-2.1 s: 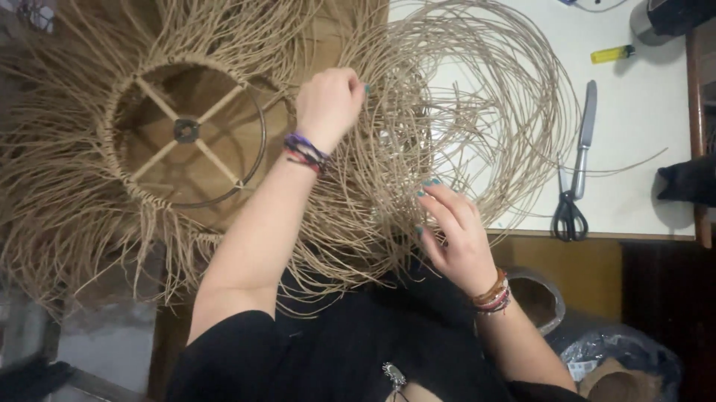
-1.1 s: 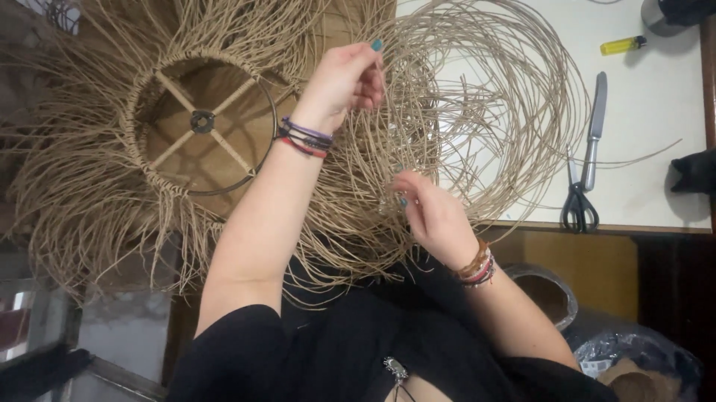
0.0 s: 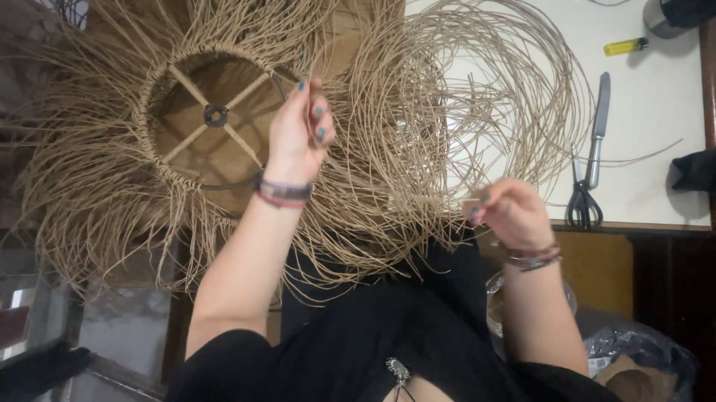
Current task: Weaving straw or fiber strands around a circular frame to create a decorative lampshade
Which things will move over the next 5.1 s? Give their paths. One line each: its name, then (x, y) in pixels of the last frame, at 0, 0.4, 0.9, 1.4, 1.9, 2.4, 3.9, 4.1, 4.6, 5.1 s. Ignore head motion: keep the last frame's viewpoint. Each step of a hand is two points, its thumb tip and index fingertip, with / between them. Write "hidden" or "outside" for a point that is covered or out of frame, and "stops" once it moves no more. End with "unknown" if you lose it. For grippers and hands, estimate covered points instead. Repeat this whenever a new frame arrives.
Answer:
tan fiber strand: (386, 173) (394, 207) (404, 211) (405, 227) (407, 273) (384, 309) (306, 254) (290, 254) (267, 280) (231, 181)
left hand: (302, 85)/(317, 84) (369, 252)/(384, 241) (361, 138)/(383, 134) (375, 211)/(395, 217) (338, 233)/(353, 183) (314, 221)/(365, 203) (276, 276)/(283, 271) (247, 275)/(255, 274) (205, 297)/(235, 273) (225, 184)/(214, 171)
right hand: (499, 201)/(487, 202) (433, 142)/(405, 137) (422, 222)/(409, 230) (441, 189)/(419, 179) (399, 203)/(379, 198) (370, 243)/(366, 259) (382, 229)/(369, 229) (367, 232)/(358, 237) (325, 230)/(309, 238) (243, 170)/(234, 166)

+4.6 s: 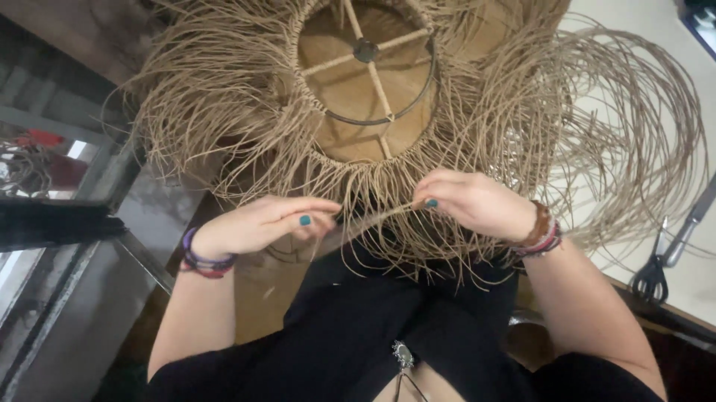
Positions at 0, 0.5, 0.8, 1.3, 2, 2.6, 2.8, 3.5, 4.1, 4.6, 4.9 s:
tan fiber strand: (364, 223) (356, 121) (366, 166) (391, 132) (371, 152) (352, 191) (358, 170) (361, 115) (355, 154) (340, 149) (299, 139)
left hand: (309, 215)/(336, 205) (352, 121)/(347, 105) (333, 168)/(362, 193) (398, 111)/(394, 121) (371, 162)/(356, 119) (330, 196)/(325, 156) (378, 170)/(390, 146) (339, 59)/(348, 67) (339, 145)/(351, 161) (327, 147)/(330, 161) (266, 145)/(284, 140)
right hand: (433, 200)/(414, 201) (370, 116)/(362, 108) (389, 162)/(372, 157) (397, 155)/(399, 139) (379, 165)/(367, 166) (372, 161)/(363, 168) (379, 158)/(369, 164) (382, 165)/(386, 173) (360, 206)/(360, 208) (374, 127)/(363, 118) (368, 132)/(363, 121)

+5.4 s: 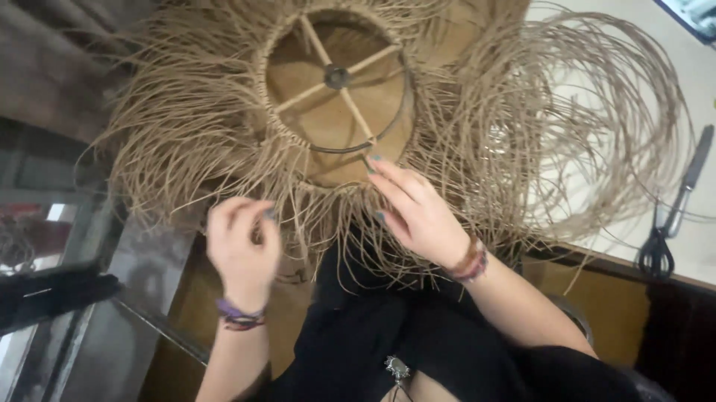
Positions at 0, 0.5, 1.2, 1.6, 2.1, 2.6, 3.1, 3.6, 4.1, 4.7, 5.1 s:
tan fiber strand: hidden hidden (508, 99) (495, 165) (472, 190) (512, 237) (499, 237) (467, 364) (484, 310) (461, 309) (453, 300)
left hand: (267, 218)/(277, 205) (499, 105)/(490, 95) (514, 38)/(514, 45) (449, 53)/(460, 57) (409, 120)/(427, 108) (464, 271)/(483, 264) (414, 84)/(432, 89) (488, 236)/(501, 252) (442, 167)/(473, 170) (460, 190)/(490, 185) (489, 213)/(515, 216)
right hand: (382, 206)/(370, 172) (507, 225)/(507, 198) (498, 218)/(490, 213) (553, 220)/(531, 216) (555, 200)/(528, 206) (545, 179)/(514, 181) (564, 268)/(541, 283) (539, 180)/(508, 171) (500, 239)/(478, 237) (478, 235)/(465, 223) (484, 239)/(471, 234)

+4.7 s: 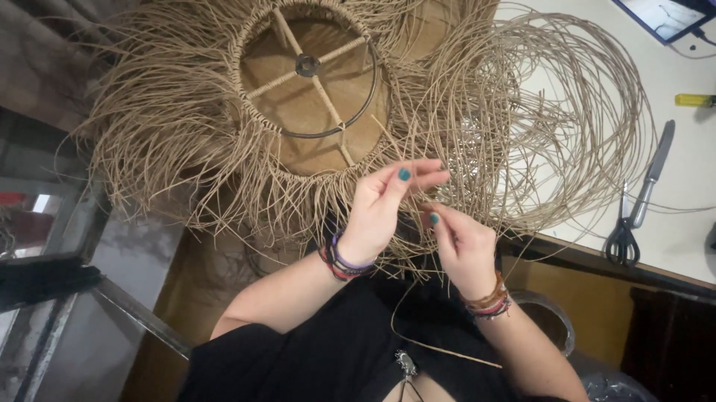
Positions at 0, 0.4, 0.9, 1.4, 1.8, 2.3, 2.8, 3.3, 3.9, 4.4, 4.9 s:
tan fiber strand: (414, 281) (407, 273) (412, 207) (401, 225) (372, 208) (342, 205) (318, 128) (332, 150) (332, 146) (333, 154) (314, 168)
left hand: (408, 165)/(437, 161) (433, 185)/(458, 189) (320, 116)/(342, 122) (380, 229)/(363, 171) (341, 213)/(347, 214) (291, 214)/(316, 209) (318, 148)/(305, 104) (342, 226)/(361, 203) (319, 106)/(330, 100) (330, 181)/(322, 148) (330, 205)/(310, 151)
right hand: (434, 214)/(423, 203) (441, 219)/(429, 214) (434, 216)/(426, 214) (415, 223)/(412, 222) (431, 203)/(423, 213) (410, 197)/(398, 200) (320, 115)/(310, 112) (345, 175)/(320, 166) (347, 171)/(340, 167) (342, 170)/(336, 176) (318, 170)/(312, 177)

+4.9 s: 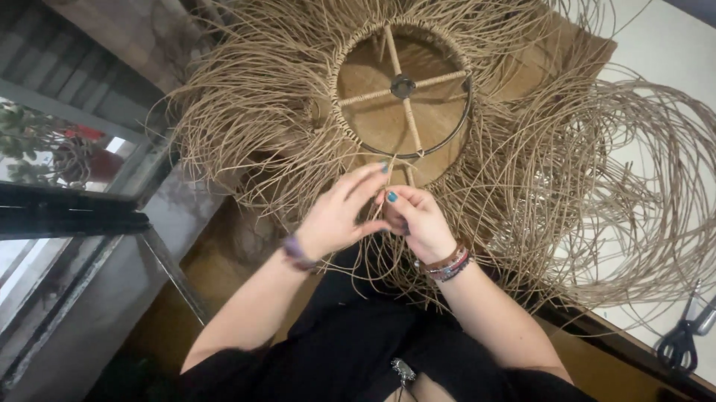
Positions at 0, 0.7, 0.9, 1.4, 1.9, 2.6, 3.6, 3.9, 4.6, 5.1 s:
tan fiber strand: (386, 190) (389, 183) (388, 187) (393, 145) (387, 153) (370, 175) hidden hidden hidden hidden
left hand: (393, 230)/(390, 174) (404, 233)/(399, 187) (399, 193)/(403, 173) (384, 92)/(392, 102) (358, 119)/(381, 103) (350, 173)/(354, 194) (337, 157)/(336, 126) (279, 183)/(289, 151) (459, 220)/(469, 208) (517, 185)/(503, 187)
right hand: (388, 192)/(380, 197) (393, 195)/(383, 200) (403, 193)/(396, 193) (409, 194)/(409, 198) (400, 203)/(388, 208) (393, 157)/(393, 150) (365, 152)/(369, 147) (357, 147)/(360, 137) (466, 253)/(465, 234) (535, 284)/(531, 272)

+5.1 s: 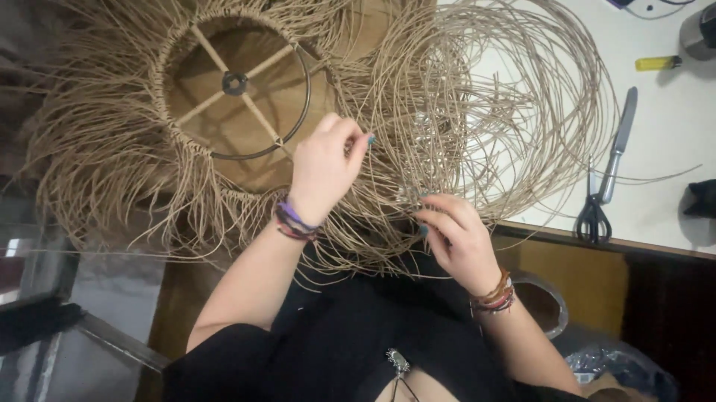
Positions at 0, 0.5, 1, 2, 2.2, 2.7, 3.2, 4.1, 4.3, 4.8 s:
tan fiber strand: (375, 140) (332, 59) (361, 72) (400, 225) (382, 195) (408, 226) (390, 286) (378, 226) (376, 242) (310, 244)
left hand: (371, 138)/(360, 145) (319, 117)/(325, 112) (249, 186)/(267, 190) (287, 118)/(305, 133) (222, 99)/(233, 105) (333, 188)/(368, 172) (355, 205)/(390, 204) (278, 178)/(282, 168) (329, 218)/(315, 178) (262, 267)/(274, 261)
right hand: (424, 224)/(414, 214) (363, 252)/(353, 249) (489, 163)/(477, 169) (438, 225)/(418, 240) (470, 229)/(453, 237) (433, 234)/(421, 227) (398, 241)/(387, 230) (472, 248)/(463, 243) (423, 242)/(411, 238) (374, 226)/(367, 239)

